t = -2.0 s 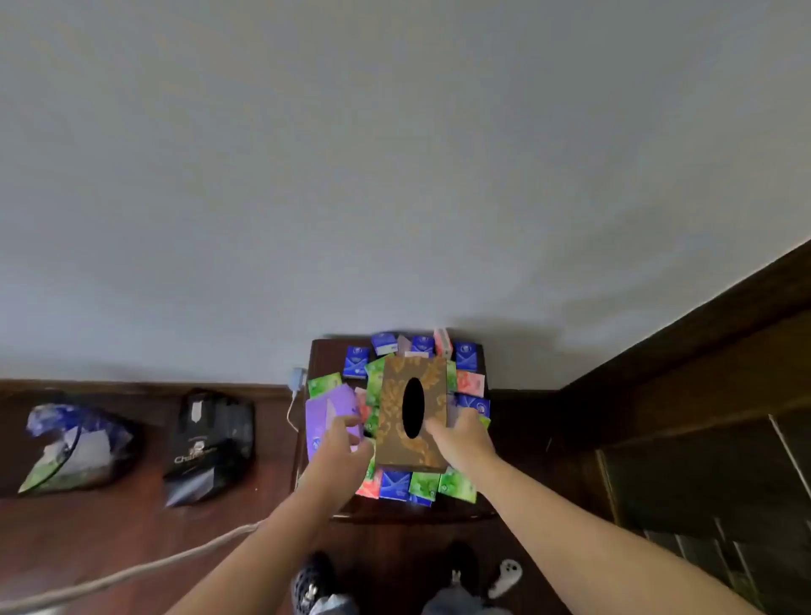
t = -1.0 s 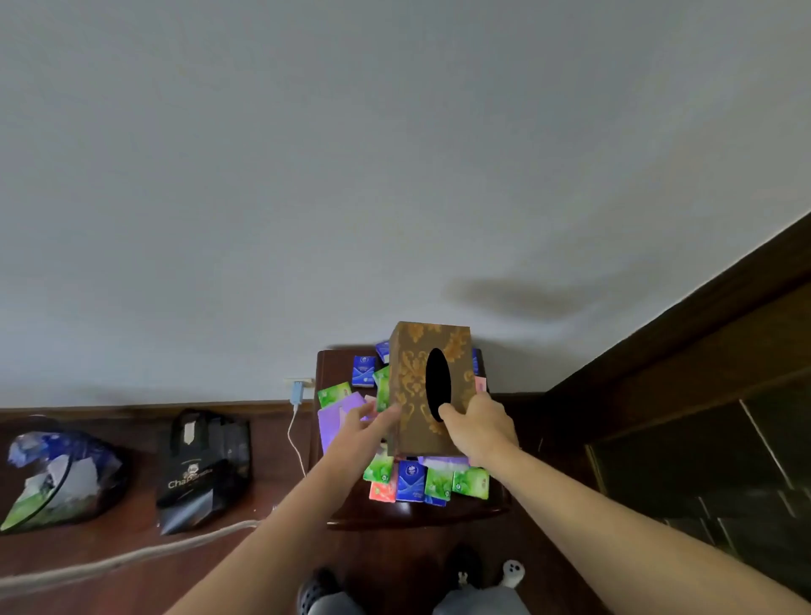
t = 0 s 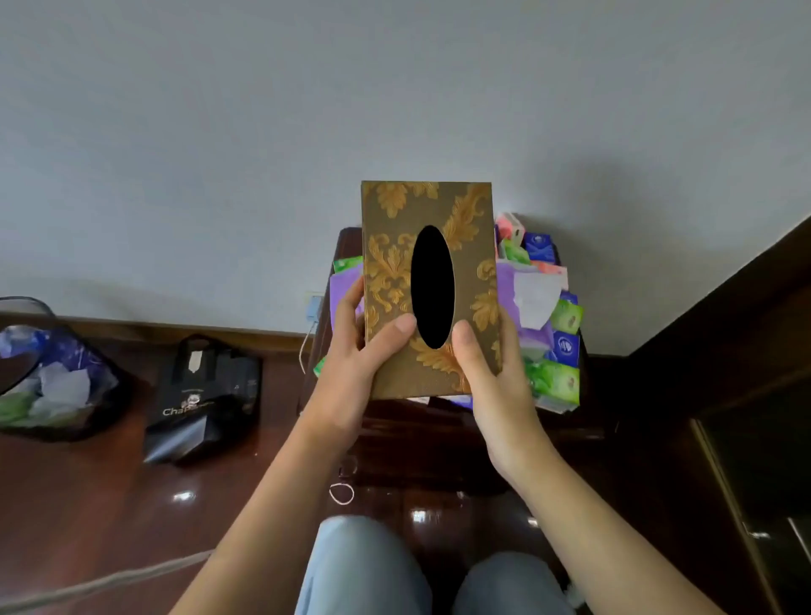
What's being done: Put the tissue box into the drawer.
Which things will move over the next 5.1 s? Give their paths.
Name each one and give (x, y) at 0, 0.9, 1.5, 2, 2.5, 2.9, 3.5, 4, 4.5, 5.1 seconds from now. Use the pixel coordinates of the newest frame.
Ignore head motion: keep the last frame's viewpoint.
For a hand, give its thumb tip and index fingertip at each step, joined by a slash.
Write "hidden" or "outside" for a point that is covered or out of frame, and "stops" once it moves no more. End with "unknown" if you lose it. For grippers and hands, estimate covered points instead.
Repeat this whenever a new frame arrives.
brown tissue box with gold leaf pattern: (430, 289) (530, 527) (459, 371) (435, 362) (423, 390) (389, 445) (416, 529) (432, 531) (397, 492) (385, 461)
dark wooden drawer: hidden (451, 482) (451, 482) (451, 482) (450, 481) (441, 507) (445, 537) (437, 541) stops
left hand: (413, 319)/(382, 284) outside/(456, 539) (481, 444)/(431, 387) (454, 428)/(413, 381) (438, 473)/(401, 412) (393, 538)/(364, 470) outside/(386, 559) (402, 544)/(377, 525) (359, 504)/(332, 490) (368, 501)/(336, 482)
right hand: (462, 321)/(487, 287) outside/(651, 546) (534, 477)/(543, 474) (519, 459)/(543, 464) (522, 506)/(547, 497) (463, 564)/(467, 527) outside (441, 559)/(433, 554) (397, 488)/(427, 479) (391, 481)/(414, 454)

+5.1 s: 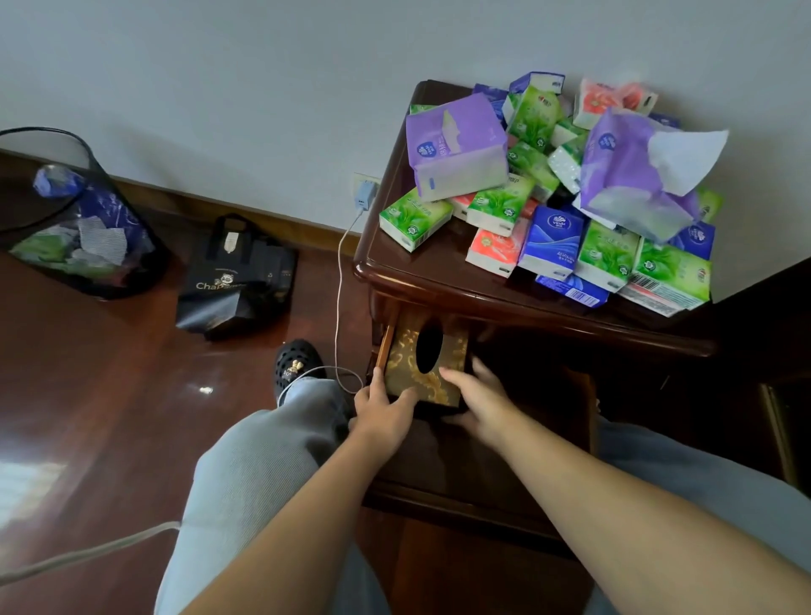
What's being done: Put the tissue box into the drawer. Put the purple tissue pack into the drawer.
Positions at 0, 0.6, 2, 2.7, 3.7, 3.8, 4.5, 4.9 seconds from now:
purple tissue pack: (456, 147) (456, 147) (456, 143) (455, 313) (429, 380) (429, 381) (438, 387) (488, 396)
purple tissue pack with white tissue sticking out: (640, 174) (640, 174) (629, 159) (557, 271) (489, 371) (488, 370) stops
left hand: (412, 384)/(376, 363) (412, 379)/(386, 365) (458, 175)/(412, 181) (486, 347)/(478, 307) (428, 403)/(417, 384) (429, 403)/(418, 384) (438, 407)/(423, 385) (481, 399)/(475, 391)
right hand: (436, 373)/(461, 354) (430, 380)/(441, 360) (634, 153)/(659, 184) (550, 285)/(522, 269) (480, 384)/(490, 369) (478, 383)/(494, 365) (497, 394)/(500, 368) (495, 394)/(482, 401)

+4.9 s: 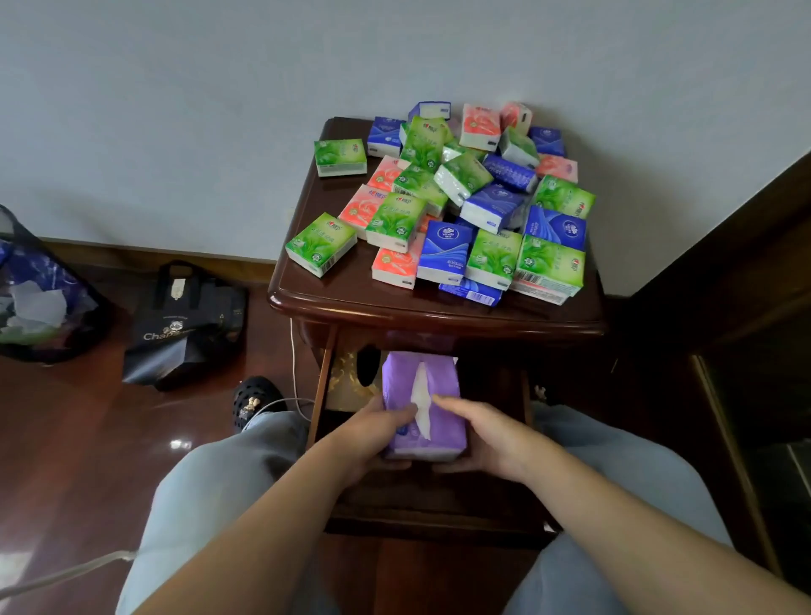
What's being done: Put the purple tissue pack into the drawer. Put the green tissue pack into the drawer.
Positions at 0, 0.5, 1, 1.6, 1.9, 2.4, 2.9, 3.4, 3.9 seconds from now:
purple tissue pack: (423, 404) (487, 406) (487, 392) (486, 381) stops
small green tissue pack: (321, 243) (321, 243) (321, 243) (321, 243) (321, 243) (321, 243) (320, 242) (273, 285) (275, 357)
small green tissue pack: (395, 221) (395, 221) (395, 221) (395, 221) (395, 221) (395, 221) (395, 221) (386, 229) (365, 353)
left hand: (416, 408)/(413, 401) (439, 421)/(451, 390) (439, 420)/(432, 384) (438, 417)/(435, 382) (455, 391)/(451, 392) (349, 265)/(329, 255) (329, 267)/(287, 222) (296, 314)/(255, 267) (303, 366)/(268, 328)
right hand: (428, 401)/(422, 410) (492, 421)/(506, 417) (491, 403)/(489, 401) (486, 387)/(478, 383) (477, 374)/(465, 378) (410, 277)/(421, 259) (386, 244)/(402, 205) (374, 259)/(406, 205) (335, 388)/(361, 329)

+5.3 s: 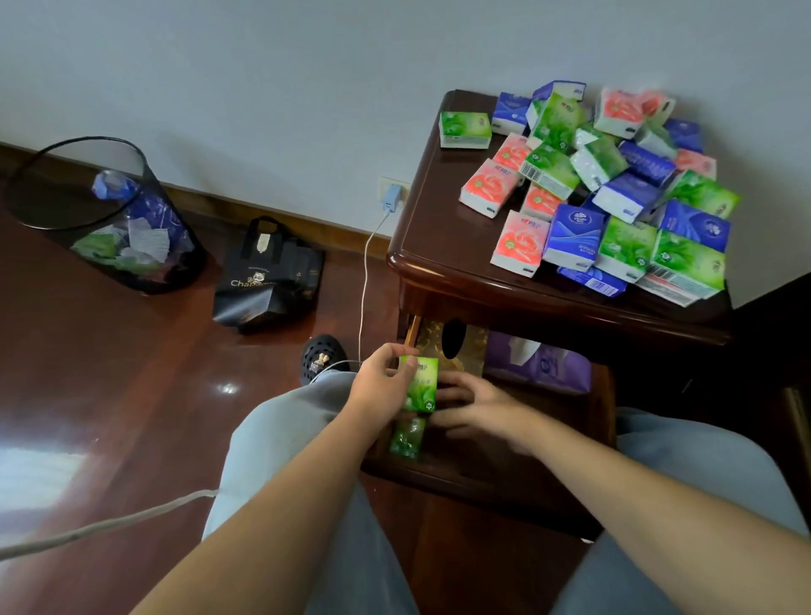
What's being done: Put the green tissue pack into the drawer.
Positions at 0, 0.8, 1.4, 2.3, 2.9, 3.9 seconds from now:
small green tissue pack: (419, 383) (440, 441) (436, 444) (448, 450) stops
small green tissue pack: (626, 249) (626, 249) (626, 249) (626, 249) (641, 246) (488, 385)
small green tissue pack: (687, 262) (687, 262) (687, 262) (687, 262) (698, 262) (542, 370)
left hand: (414, 357)/(419, 357) (405, 407)/(400, 380) (406, 402)/(399, 371) (652, 271)/(648, 224) (640, 274)/(645, 217) (518, 442)/(493, 361)
right hand: (429, 418)/(429, 381) (454, 444)/(445, 422) (442, 436)/(421, 415) (694, 241)/(749, 259) (703, 250)/(704, 272) (553, 366)/(527, 361)

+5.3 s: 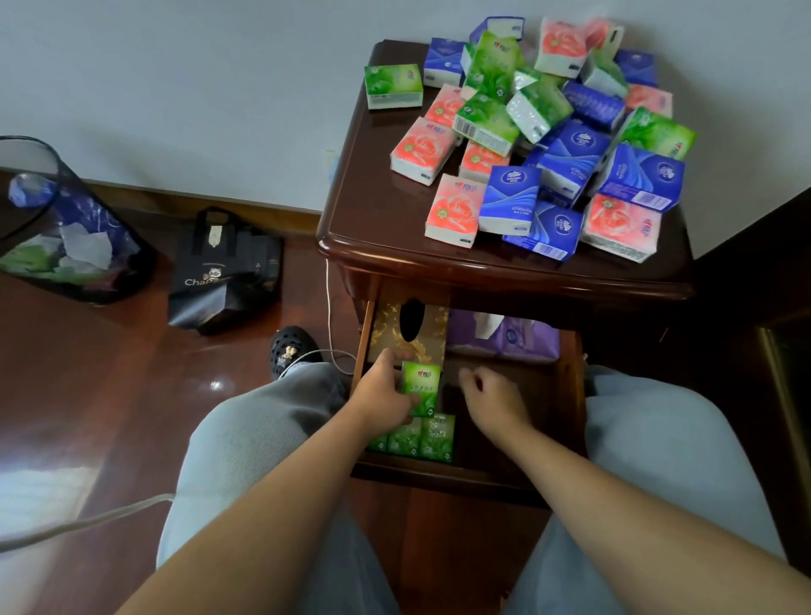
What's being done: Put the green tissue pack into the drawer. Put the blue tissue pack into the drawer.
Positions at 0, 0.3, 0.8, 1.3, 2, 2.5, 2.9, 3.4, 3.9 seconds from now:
small green tissue pack: (421, 387) (463, 403) (476, 429) (470, 440) stops
small blue tissue pack: (509, 199) (509, 199) (509, 199) (509, 199) (509, 199) (509, 199) (515, 198) (502, 303) (472, 387)
small blue tissue pack: (549, 230) (549, 230) (549, 230) (549, 230) (549, 230) (549, 230) (555, 225) (573, 295) (535, 409)
left hand: (416, 399)/(413, 360) (442, 423)/(438, 372) (422, 431)/(421, 401) (421, 434)/(426, 402) (508, 287)/(486, 306) (526, 242)/(513, 144) (521, 241)/(512, 144) (531, 360)/(489, 280) (470, 391)/(462, 371)
right hand: (460, 371)/(462, 385) (447, 403)/(452, 381) (476, 422)/(473, 404) (470, 429)/(466, 413) (538, 298)/(552, 307) (548, 253)/(588, 213) (549, 253)/(594, 207) (581, 330)/(609, 279) (527, 406)/(536, 387)

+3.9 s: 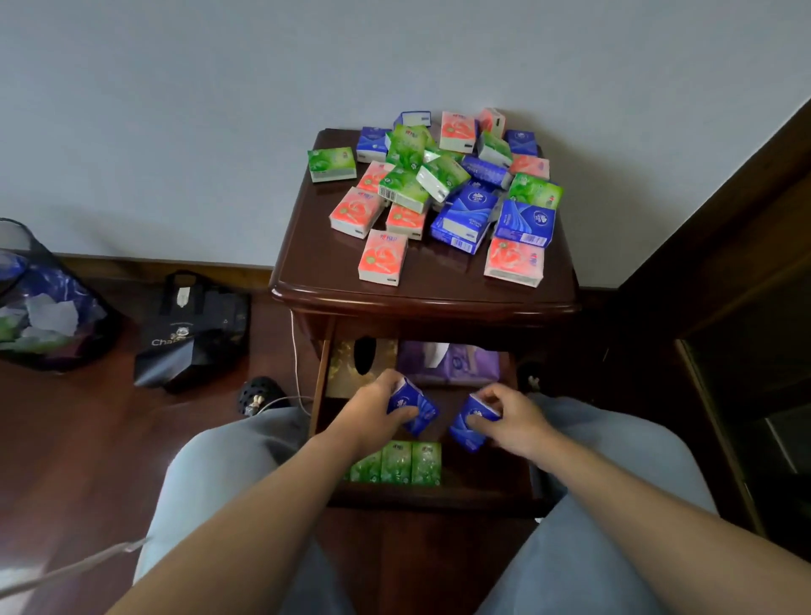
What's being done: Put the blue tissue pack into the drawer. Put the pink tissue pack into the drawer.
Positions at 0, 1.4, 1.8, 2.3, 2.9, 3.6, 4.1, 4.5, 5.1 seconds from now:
wooden drawer with light brown interior: hidden hidden hidden hidden hidden hidden (425, 322) (424, 327) (423, 356)
small blue tissue pack: (412, 404) (442, 415) (487, 437) (488, 467) stops
small blue tissue pack: (474, 422) (457, 466) stops
left hand: (413, 410)/(405, 393) (430, 419)/(424, 393) (426, 432)/(435, 416) (408, 459)/(408, 435) (399, 459)/(398, 427) (400, 414)/(385, 398) (366, 304)/(292, 303) (363, 301)/(290, 295) (350, 358)/(312, 323)
right hand: (467, 421)/(474, 404) (439, 434)/(435, 393) (479, 436)/(477, 420) (485, 443)/(482, 433) (479, 460)/(451, 424) (429, 411)/(445, 387) (497, 312)/(546, 318) (495, 310)/(556, 314) (503, 366)/(537, 336)

